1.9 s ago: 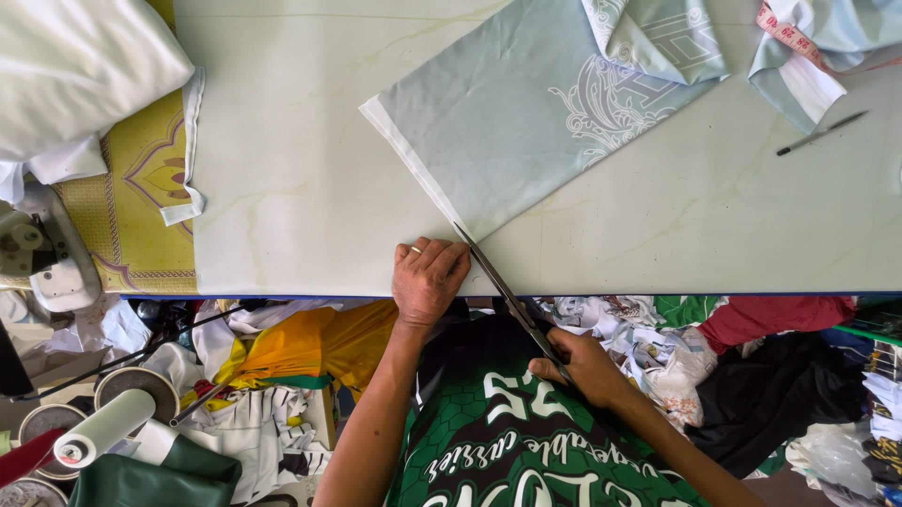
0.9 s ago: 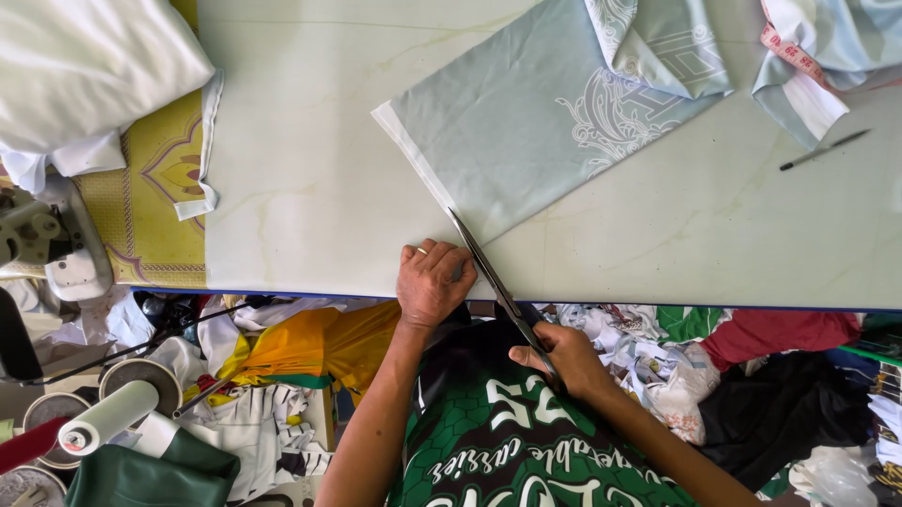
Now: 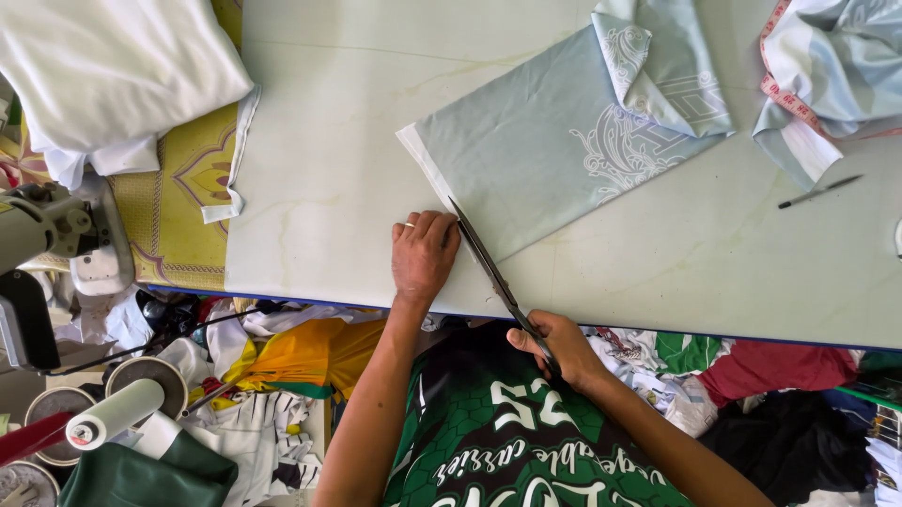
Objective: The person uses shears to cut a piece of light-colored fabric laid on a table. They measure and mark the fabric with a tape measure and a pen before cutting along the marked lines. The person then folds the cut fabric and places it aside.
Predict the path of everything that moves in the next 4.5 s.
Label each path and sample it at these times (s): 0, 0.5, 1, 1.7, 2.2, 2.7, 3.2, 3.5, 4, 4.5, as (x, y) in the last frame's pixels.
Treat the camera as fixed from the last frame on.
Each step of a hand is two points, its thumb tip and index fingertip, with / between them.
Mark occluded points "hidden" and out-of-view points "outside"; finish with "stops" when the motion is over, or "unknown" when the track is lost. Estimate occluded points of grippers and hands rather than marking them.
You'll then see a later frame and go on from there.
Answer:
black tailor's shears: (505, 292) (495, 274) (485, 260) (475, 236) (469, 227) (462, 213) (470, 218) (651, 244) (763, 251) (775, 239)
light blue fabric with white ornament print: (564, 148) (562, 141) (559, 140) (561, 137) (562, 133) (561, 130) (571, 135) (571, 135) (579, 143) (495, 170)
thin white fabric strip: hidden hidden hidden (430, 175) (426, 173) (425, 173) (435, 201) (409, 400) hidden hidden
left hand: (451, 223)/(453, 220) (450, 223)/(453, 222) (448, 223)/(452, 223) (448, 224)/(451, 225) (447, 225)/(451, 226) (447, 226)/(451, 227) (434, 255)/(431, 255) (381, 352)/(369, 339) (505, 240)/(479, 202) (349, 205)/(330, 208)
right hand: (502, 331)/(523, 348) (495, 312)/(516, 330) (483, 294)/(508, 313) (476, 258)/(499, 284) (465, 260)/(494, 276) (458, 239)/(488, 260) (481, 237)/(502, 263) (644, 288)/(645, 293) (738, 289)/(747, 313) (739, 284)/(768, 304)

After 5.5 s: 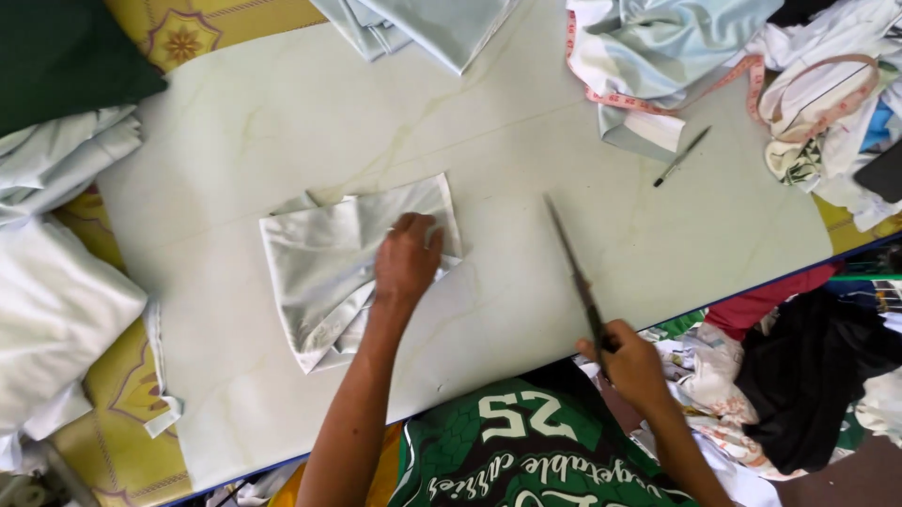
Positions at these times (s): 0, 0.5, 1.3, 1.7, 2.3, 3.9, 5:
black tailor's shears: (584, 292) (501, 275) (478, 248) (477, 245) (480, 247) (658, 220) (708, 100)
light blue fabric with white ornament print: (352, 268) (348, 265) (343, 264) (343, 263) (342, 263) outside (222, 61)
light blue and dark green jersey panel with white border: (662, 42) (662, 42) (662, 42) (662, 42) (662, 42) outside (333, 200)
left hand: (437, 235)/(434, 222) (444, 217)/(422, 182) (446, 221)/(419, 181) (446, 223)/(420, 182) (447, 223)/(420, 181) (230, 143)/(206, 125) (394, 226)/(381, 214)
right hand: (569, 347)/(590, 346) (498, 334)/(535, 333) (459, 298)/(501, 302) (460, 296)/(498, 305) (465, 293)/(498, 307) (747, 6)/(773, 3) (693, 109)/(682, 72)

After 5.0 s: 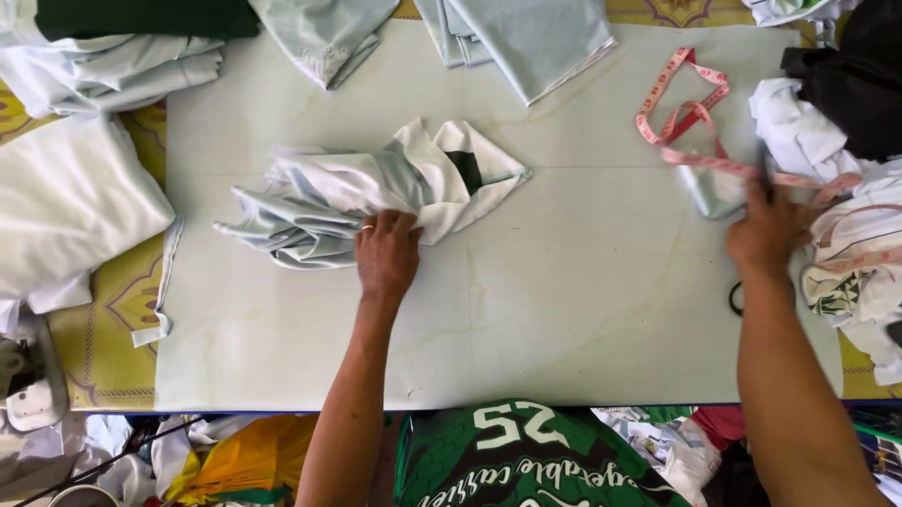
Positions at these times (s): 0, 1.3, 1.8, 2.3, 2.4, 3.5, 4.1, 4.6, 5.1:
black tailor's shears: (762, 211) (773, 249) stops
light blue and dark green jersey panel with white border: (374, 194) (404, 167) (346, 308) (403, 301) (410, 324) (474, 280) (467, 264) (461, 249) (474, 267)
left hand: (421, 236)/(413, 221) outside/(4, 67) (501, 402)/(508, 349) (266, 292)/(260, 277) (240, 333)/(229, 341) (279, 246)/(258, 247) unknown
right hand: (745, 216)/(744, 178) (742, 117)/(763, 80) (551, 297)/(509, 275) (627, 312)/(617, 310) (642, 329)/(627, 328) (689, 320)/(697, 297) unknown

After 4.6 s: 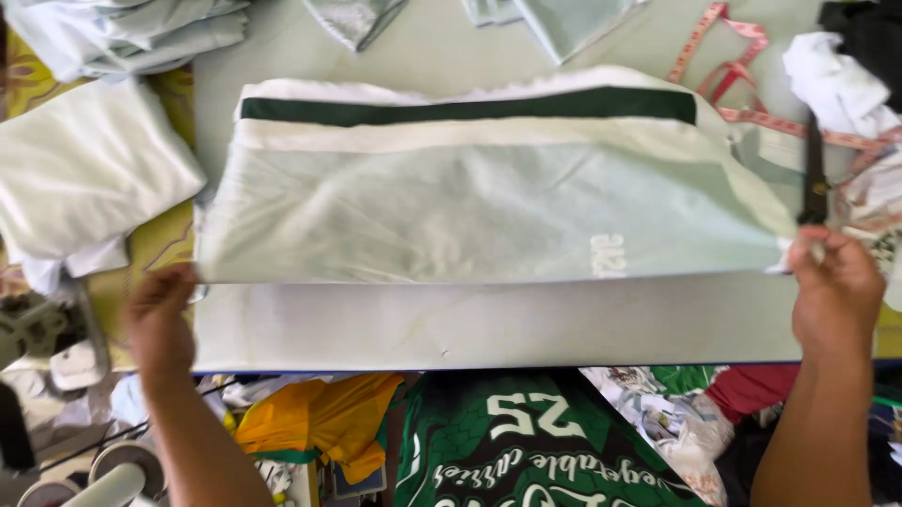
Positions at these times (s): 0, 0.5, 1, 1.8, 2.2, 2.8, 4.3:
light blue and dark green jersey panel with white border: (500, 190) (510, 217) (484, 217) (473, 248) (467, 247) (433, 243) (447, 221)
left hand: (193, 276)/(183, 269) (215, 353)/(222, 363) (250, 293)/(244, 292) (236, 172)/(216, 162) (205, 176)/(195, 169) (228, 203)/(220, 205) (236, 170)/(224, 172)
right hand: (791, 245)/(805, 233) (715, 287)/(728, 275) (716, 287)/(732, 275) (695, 197)/(712, 184) (702, 197)/(715, 190) (701, 182)/(705, 186) (727, 132)/(714, 130)

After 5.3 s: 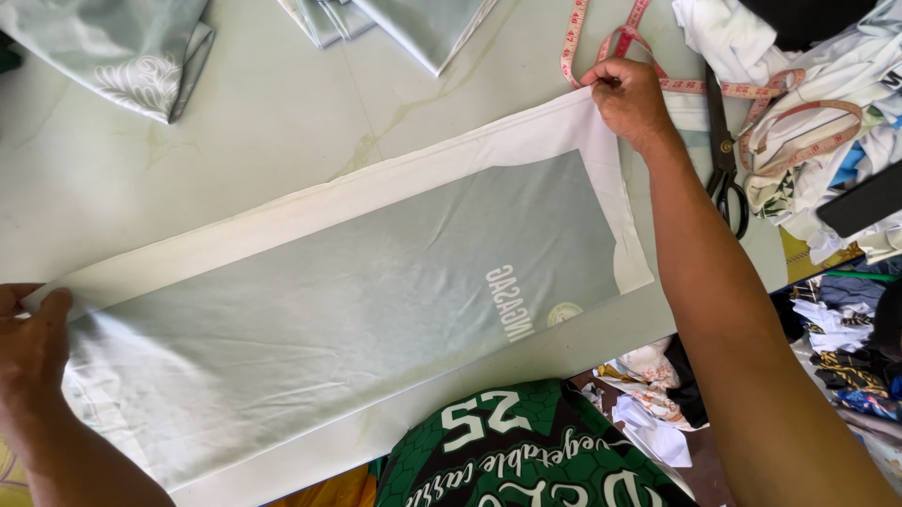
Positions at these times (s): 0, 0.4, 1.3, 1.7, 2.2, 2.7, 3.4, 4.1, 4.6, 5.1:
light blue and dark green jersey panel with white border: (359, 289) (372, 291) (410, 280) (374, 306) (372, 313) (347, 314) (361, 307) (369, 290) (362, 288) (358, 299)
left hand: (61, 300)/(54, 294) (73, 307)/(54, 290) (68, 406)/(77, 444) (138, 500)/(144, 505) outside (170, 387)/(119, 377) (156, 349)/(88, 345) (154, 347)/(86, 341) (233, 319)/(192, 300) (226, 307)/(205, 300)
right hand: (604, 88)/(580, 86) (582, 93)/(588, 74) (587, 96)/(591, 75) (584, 91)/(588, 78) (578, 88)/(589, 67) (581, 98)/(589, 78) (554, 150)/(548, 120) (580, 104)/(579, 89) (555, 150)/(545, 120) (542, 138)/(547, 117)

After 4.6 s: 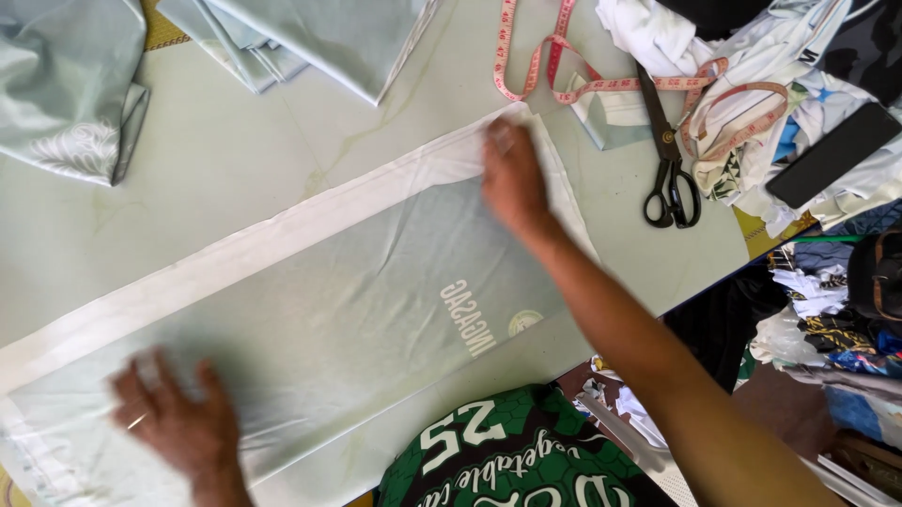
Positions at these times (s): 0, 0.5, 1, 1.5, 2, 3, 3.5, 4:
light blue fabric with white ornament print: (70, 87) (70, 87) (70, 87) (70, 87) (70, 87) (378, 364) (384, 402) (393, 305)
light blue and dark green jersey panel with white border: (310, 321) (308, 332) (348, 307) (332, 341) stops
left hand: (199, 365)/(155, 352) (191, 353)/(168, 350) (105, 331)/(72, 326) (367, 346)/(350, 330) (146, 180)/(109, 168) (344, 504)/(382, 446) outside (197, 432)/(178, 411)
right hand: (499, 158)/(484, 132) (484, 149)/(486, 128) (517, 241)/(510, 230) (586, 267)/(604, 247) (588, 263)/(607, 245) (390, 462)/(370, 442) (517, 442)/(535, 412) (613, 227)/(623, 224)

